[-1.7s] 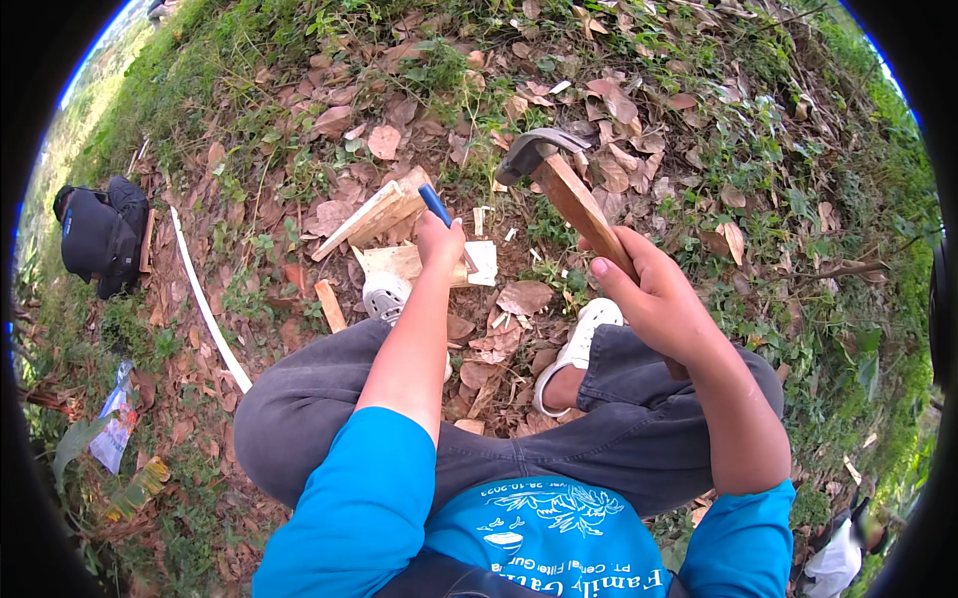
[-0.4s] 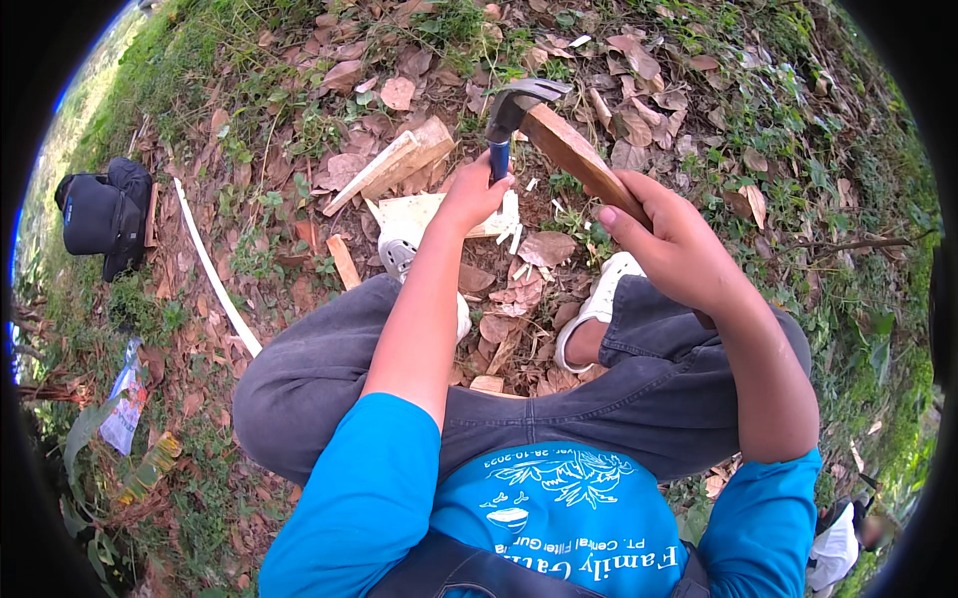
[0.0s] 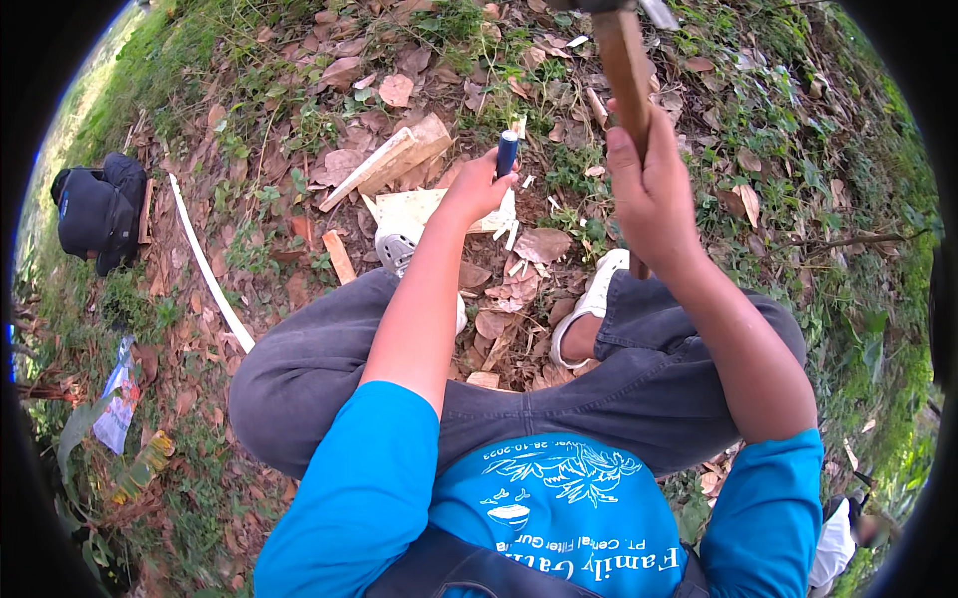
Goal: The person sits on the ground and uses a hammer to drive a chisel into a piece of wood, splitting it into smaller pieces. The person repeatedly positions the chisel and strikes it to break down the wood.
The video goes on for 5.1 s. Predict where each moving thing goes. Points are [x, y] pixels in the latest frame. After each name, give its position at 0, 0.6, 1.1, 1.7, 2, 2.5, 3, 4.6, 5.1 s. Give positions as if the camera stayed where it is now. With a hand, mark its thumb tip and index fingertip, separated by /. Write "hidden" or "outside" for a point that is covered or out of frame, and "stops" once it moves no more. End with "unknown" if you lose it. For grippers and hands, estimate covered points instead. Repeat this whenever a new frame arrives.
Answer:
claw hammer with wooden handle: [626, 82] [566, 133] [593, 72] [628, 127] [643, 134] [661, 139] [646, 136] [601, 140] [576, 167]
blue-handled chisel: [504, 166] [503, 167] [498, 162] [478, 153] [481, 152] [501, 148] [472, 149] [496, 161] [498, 164]
pale wood block: [434, 211] [434, 211] [434, 211] [434, 211] [434, 211] [445, 209] [460, 207] [440, 209] [440, 209]
left hand: [515, 178]/[510, 168] [513, 176]/[507, 167] [508, 174]/[501, 165] [485, 154]/[468, 150] [491, 151]/[469, 144] [498, 167]/[492, 155] [486, 147]/[476, 141] [509, 170]/[501, 157] [511, 171]/[505, 158]
right hand: [602, 142]/[605, 130] [577, 160]/[585, 154] [581, 119]/[582, 113] [622, 164]/[611, 151] [638, 177]/[620, 162] [659, 186]/[642, 173] [645, 186]/[624, 155] [604, 193]/[593, 169] [585, 206]/[586, 200]

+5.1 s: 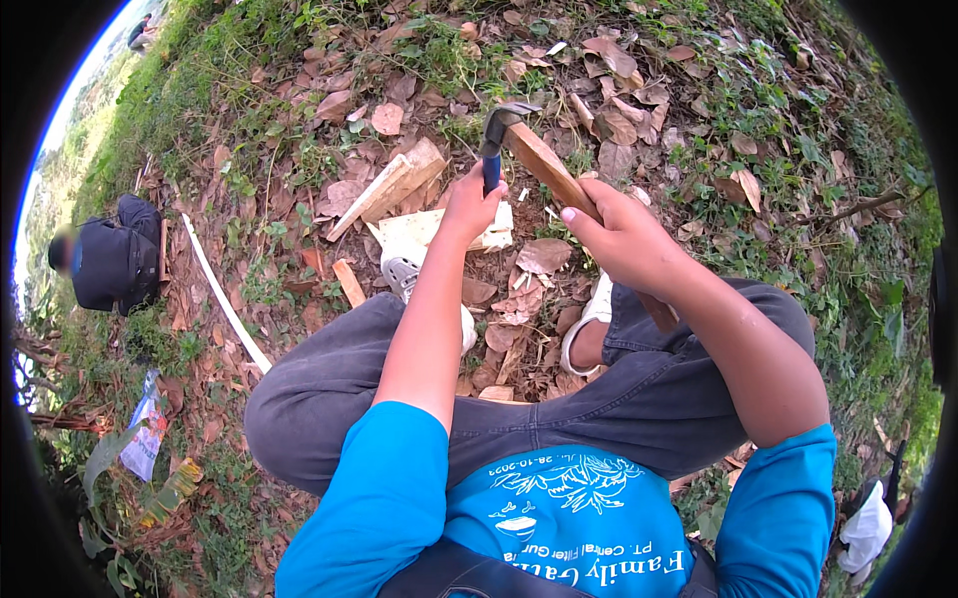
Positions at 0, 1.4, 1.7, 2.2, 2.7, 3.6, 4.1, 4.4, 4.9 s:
claw hammer with wooden handle: [554, 175] [522, 214] [563, 142] [601, 127] [576, 131] [549, 146] [569, 137] [560, 141] [563, 155]
blue-handled chisel: [491, 181] [471, 199] [489, 168] [491, 159] [475, 177] [493, 187] [491, 179] [479, 167] [479, 170]
pale wood block: [434, 232] [434, 232] [434, 232] [437, 223] [462, 224] [470, 222] [471, 222] [458, 223] [442, 221]
left hand: [504, 186]/[497, 174] [489, 184]/[485, 164] [500, 172]/[493, 161] [499, 164]/[483, 155] [490, 182]/[485, 174] [512, 138]/[500, 139] [483, 121]/[474, 129] [489, 154]/[483, 151] [494, 166]/[483, 162]
right hand: [566, 213]/[570, 207] [555, 237]/[562, 234] [576, 193]/[569, 184] [606, 170]/[591, 157] [591, 190]/[579, 167] [577, 204]/[578, 192] [588, 200]/[594, 196] [592, 202]/[601, 201] [589, 218]/[585, 199]

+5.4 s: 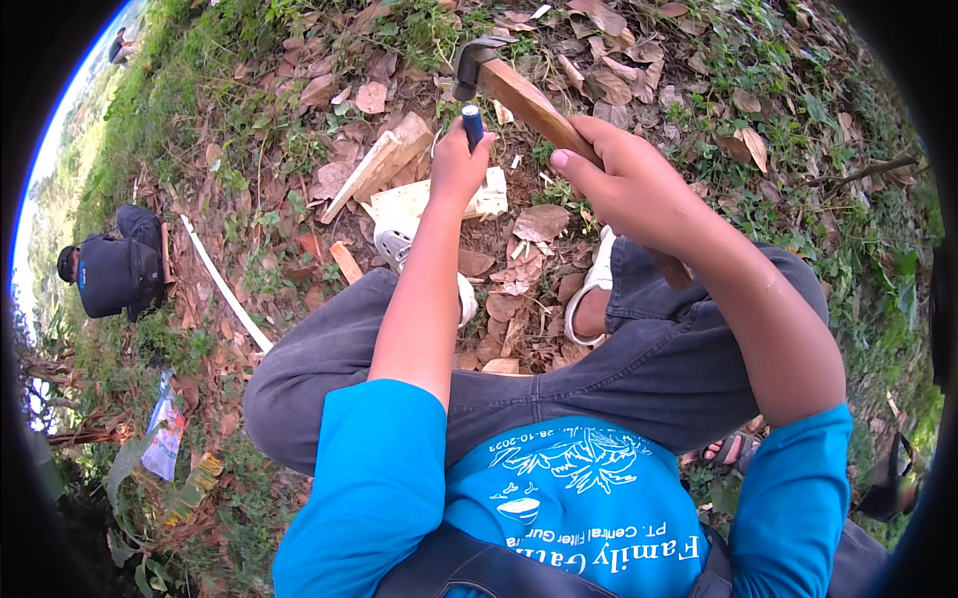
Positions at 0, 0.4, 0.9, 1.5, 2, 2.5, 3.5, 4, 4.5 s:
claw hammer with wooden handle: [539, 115] [534, 80] [534, 156] [565, 86] [602, 84] [598, 78] [557, 100] [538, 98] [591, 88]
blue-handled chisel: [476, 139] [484, 140] [482, 139] [487, 135] [493, 133] [491, 130] [473, 148] [469, 149] [500, 136]
pale wood block: [427, 202] [427, 202] [427, 202] [427, 202] [427, 202] [469, 198] [431, 200] stops
left hand: [493, 136]/[477, 132] [500, 138]/[485, 134] [496, 141]/[484, 131] [502, 132]/[489, 128] [507, 120]/[495, 117] [505, 124]/[493, 119] [494, 143]/[480, 144] [490, 142]/[473, 140] [516, 140]/[499, 122]
right hand: [556, 157]/[562, 151] [544, 127]/[548, 116] [547, 177]/[552, 164] [570, 125]/[571, 115] [604, 113]/[588, 99] [601, 124]/[589, 98] [569, 153]/[555, 114] [558, 148]/[548, 120] [601, 117]/[583, 92]

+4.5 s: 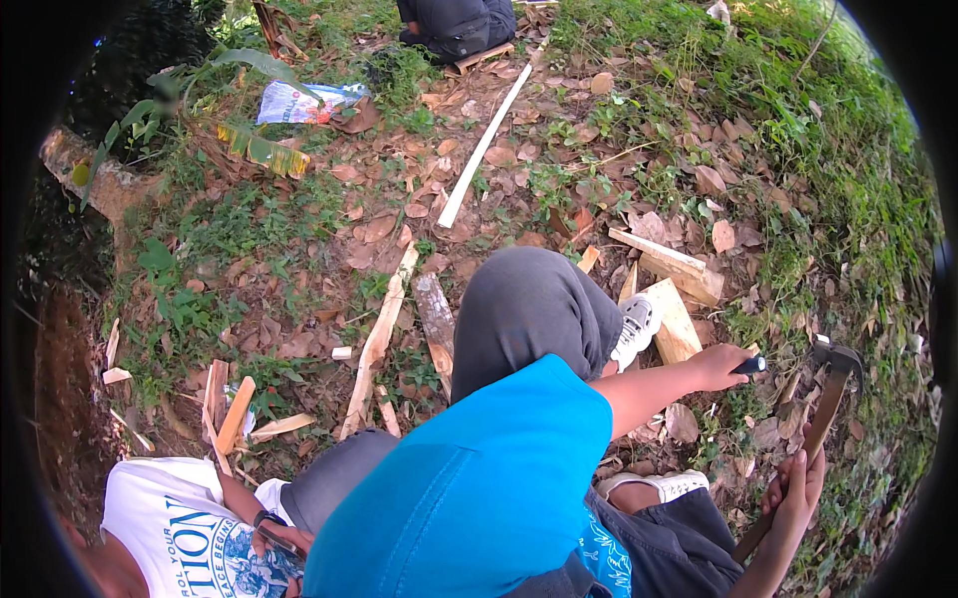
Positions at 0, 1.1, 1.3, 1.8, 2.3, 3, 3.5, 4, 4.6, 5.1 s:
claw hammer with wooden handle: [816, 434] [791, 418] [787, 415] [786, 414] [779, 411] [809, 391] [820, 396] [780, 397] [796, 411] [798, 413]
blue-handled chisel: [742, 368] [727, 351] [729, 352] [728, 352] [729, 356] [726, 357] [723, 357] [725, 358] [735, 352] [729, 361]
left hand: [745, 382]/[751, 362] [736, 365]/[730, 356] [737, 367]/[731, 358] [737, 365]/[731, 357] [737, 369]/[732, 359] [733, 370]/[728, 361] [732, 369]/[726, 361] [730, 371]/[726, 363] [745, 362]/[739, 347] [713, 434]/[714, 419]
right hand: [805, 449]/[810, 428] [772, 444]/[772, 434] [768, 444]/[771, 431] [768, 441]/[774, 425] [762, 436]/[767, 426] [786, 412]/[797, 402] [788, 415]/[803, 401] [764, 422]/[777, 415] [779, 429]/[781, 420] [781, 429]/[784, 418]

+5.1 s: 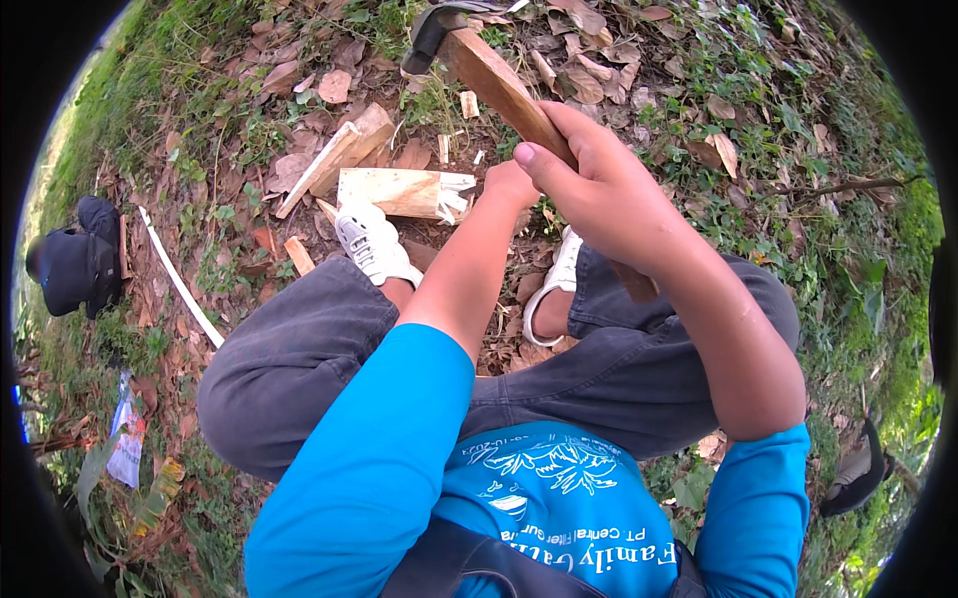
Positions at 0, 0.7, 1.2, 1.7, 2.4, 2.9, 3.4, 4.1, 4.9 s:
claw hammer with wooden handle: [516, 105] [513, 106] [526, 112] [488, 122] [495, 118] [490, 121] [490, 123] [498, 155] [565, 65]
blue-handled chisel: [461, 136] [464, 157] [373, 202] [417, 145] [434, 153] [435, 154] [437, 154] [449, 154] [449, 150]
left hand: [545, 179]/[529, 171] [484, 158]/[472, 165] [376, 174]/[375, 196] [437, 125]/[437, 140] [457, 134]/[452, 149] [459, 135]/[455, 154] [460, 135]/[455, 157] [474, 140]/[461, 158] [475, 137]/[467, 154]
right hand: [516, 151]/[518, 128] [527, 158]/[524, 126] [534, 166]/[535, 150] [508, 180]/[507, 145] [515, 177]/[513, 142] [512, 180]/[511, 149] [512, 181]/[510, 153] [514, 183]/[519, 170] [528, 130]/[533, 91]

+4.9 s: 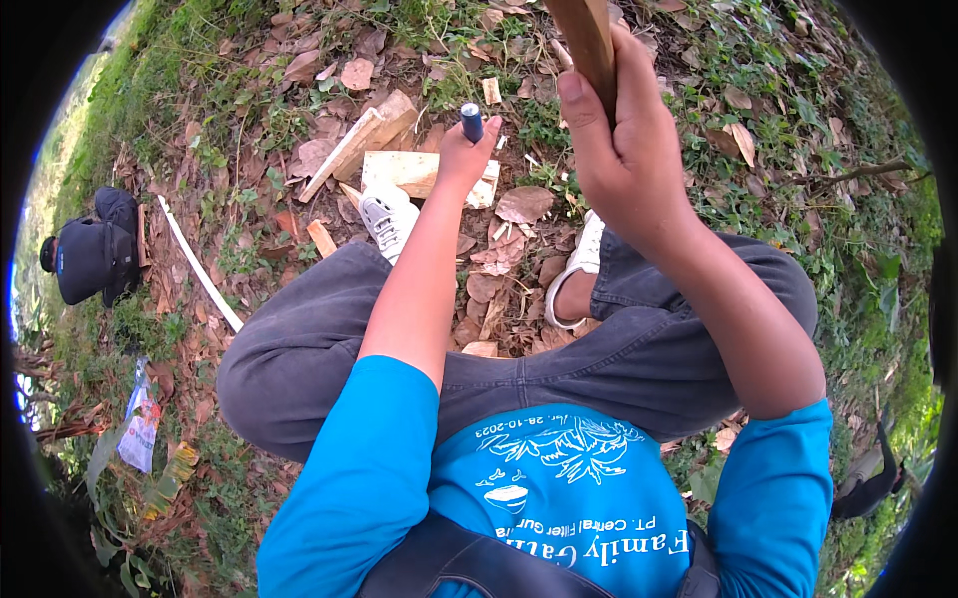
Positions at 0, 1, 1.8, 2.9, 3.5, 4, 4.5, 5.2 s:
claw hammer with wooden handle: [590, 45] [535, 87] [632, 79] [631, 91] [613, 67] [603, 69] [590, 80] [556, 123]
blue-handled chisel: [474, 133] [471, 141] [502, 115] [444, 136] [484, 129] [493, 137] [493, 138] [485, 130]
left hand: [500, 120]/[492, 137] [495, 127]/[485, 149] [517, 112]/[506, 125] [465, 120]/[458, 123] [500, 132]/[490, 134] [521, 127]/[506, 139] [517, 124]/[505, 140] [511, 121]/[502, 142]
right hand: [556, 103]/[560, 69] [553, 131]/[557, 108] [613, 89]/[590, 60] [611, 102]/[587, 84] [595, 104]/[577, 76] [600, 110]/[585, 83] [589, 119]/[576, 92] [557, 159]/[557, 139]

